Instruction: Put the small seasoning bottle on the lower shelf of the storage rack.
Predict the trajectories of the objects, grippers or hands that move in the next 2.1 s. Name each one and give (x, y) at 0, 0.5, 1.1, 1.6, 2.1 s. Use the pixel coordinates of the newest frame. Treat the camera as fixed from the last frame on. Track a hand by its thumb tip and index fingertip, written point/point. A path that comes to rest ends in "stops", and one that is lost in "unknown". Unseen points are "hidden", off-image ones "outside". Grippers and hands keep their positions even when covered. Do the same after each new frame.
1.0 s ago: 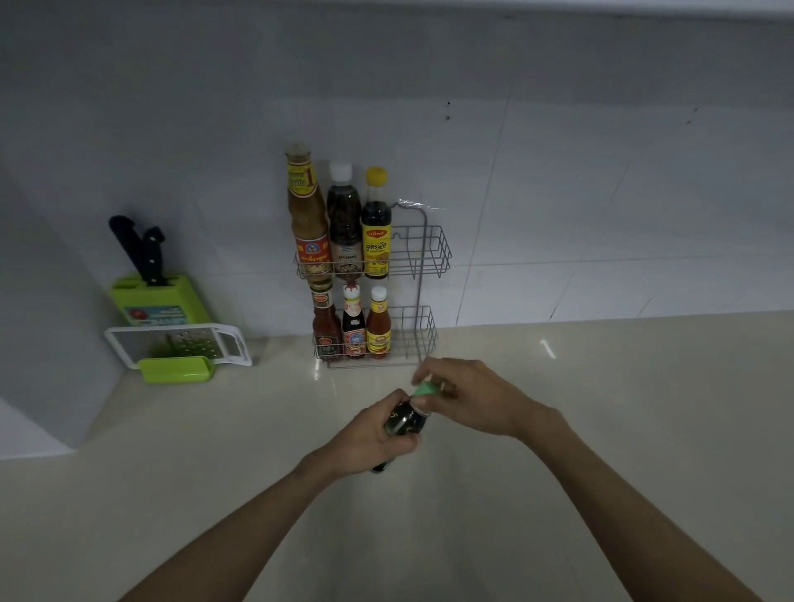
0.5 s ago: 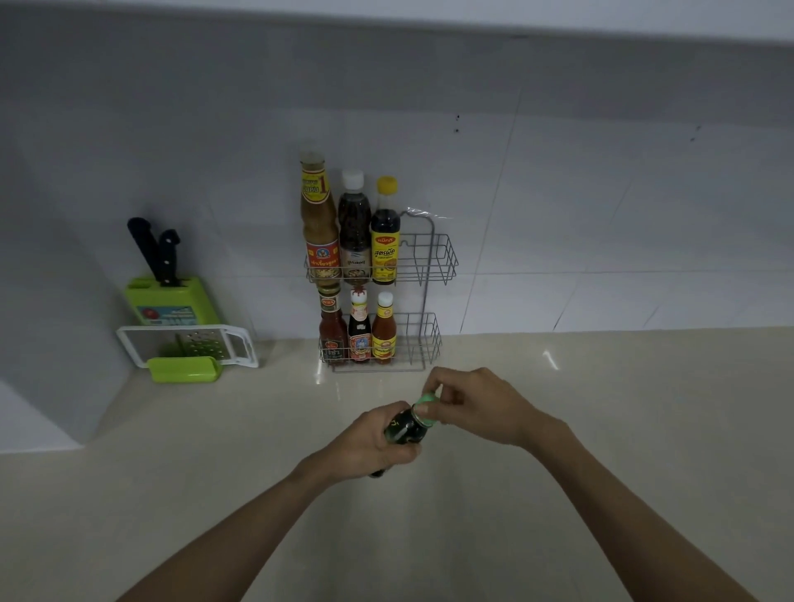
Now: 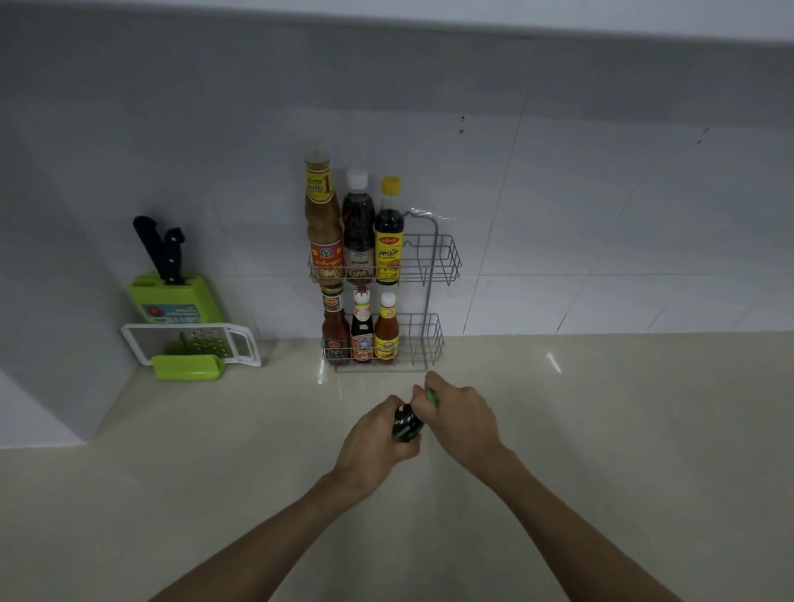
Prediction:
small dark seasoning bottle with green cap and label: (406, 425) (420, 406) (429, 321) (410, 330) (410, 336)
left hand: (420, 439)/(409, 421) (420, 455)/(419, 430) (406, 369)/(382, 331) stops
right hand: (417, 391)/(432, 397) (418, 349)/(420, 356) (419, 331)/(427, 312) (404, 340)/(408, 321) (404, 344)/(413, 327)

